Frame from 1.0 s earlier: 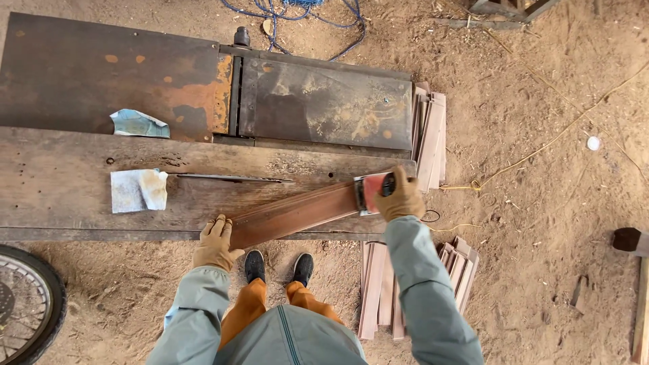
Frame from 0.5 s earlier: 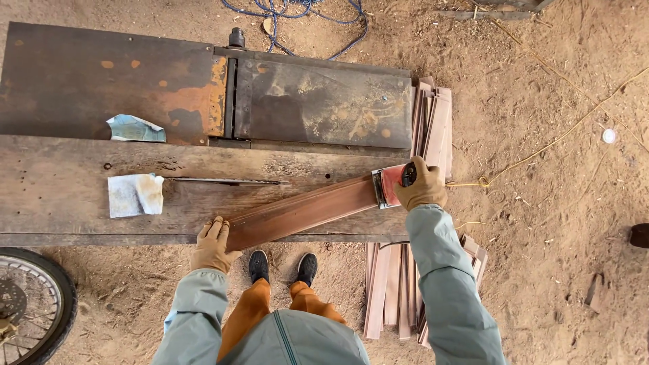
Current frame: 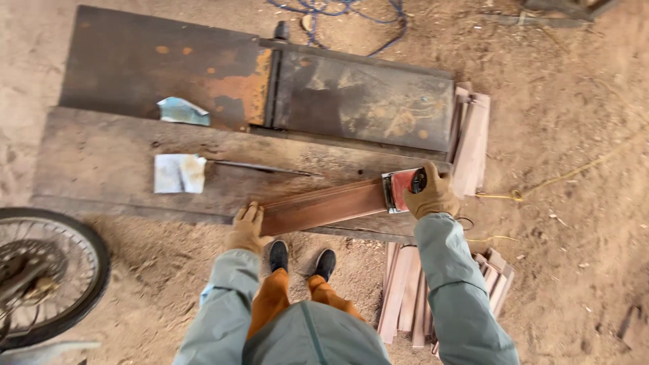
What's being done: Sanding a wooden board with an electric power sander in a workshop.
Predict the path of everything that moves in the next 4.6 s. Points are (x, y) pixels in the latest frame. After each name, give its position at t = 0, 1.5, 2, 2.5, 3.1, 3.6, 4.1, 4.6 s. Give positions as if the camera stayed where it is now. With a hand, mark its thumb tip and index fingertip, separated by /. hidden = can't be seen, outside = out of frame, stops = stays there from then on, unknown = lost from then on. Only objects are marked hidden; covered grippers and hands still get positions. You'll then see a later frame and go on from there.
red and black power sander: (407, 189) (319, 203) (403, 187) (432, 182) (424, 191) (370, 210) (306, 211) (309, 214)
reddish-brown wooden board: (340, 203) (345, 197) (340, 200) (347, 205) (353, 206) (341, 213) (338, 210) (337, 209)
left hand: (273, 239)/(259, 206) (268, 240)/(256, 206) (270, 240)/(264, 200) (300, 236)/(259, 208) (301, 239)/(260, 209) (274, 249)/(250, 211) (264, 244)/(245, 208) (271, 248)/(245, 208)
right hand: (405, 191)/(420, 167) (308, 207)/(322, 184) (401, 187)/(414, 163) (432, 183)/(441, 159) (422, 191)/(434, 167) (365, 210)/(377, 185) (294, 205)/(313, 188) (296, 209)/(312, 191)

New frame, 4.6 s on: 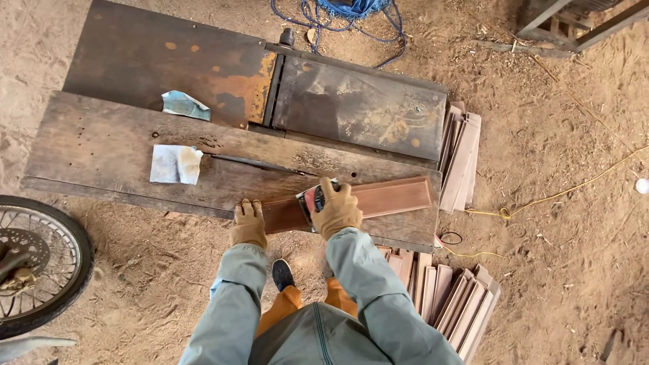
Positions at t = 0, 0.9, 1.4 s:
red and black power sander: (318, 203) (435, 190) (482, 193)
left hand: (277, 239)/(255, 198) (310, 230)/(272, 194) (344, 219)/(340, 179)
right hand: (307, 196)/(322, 182) (432, 189)/(448, 168) (487, 198)/(499, 177)

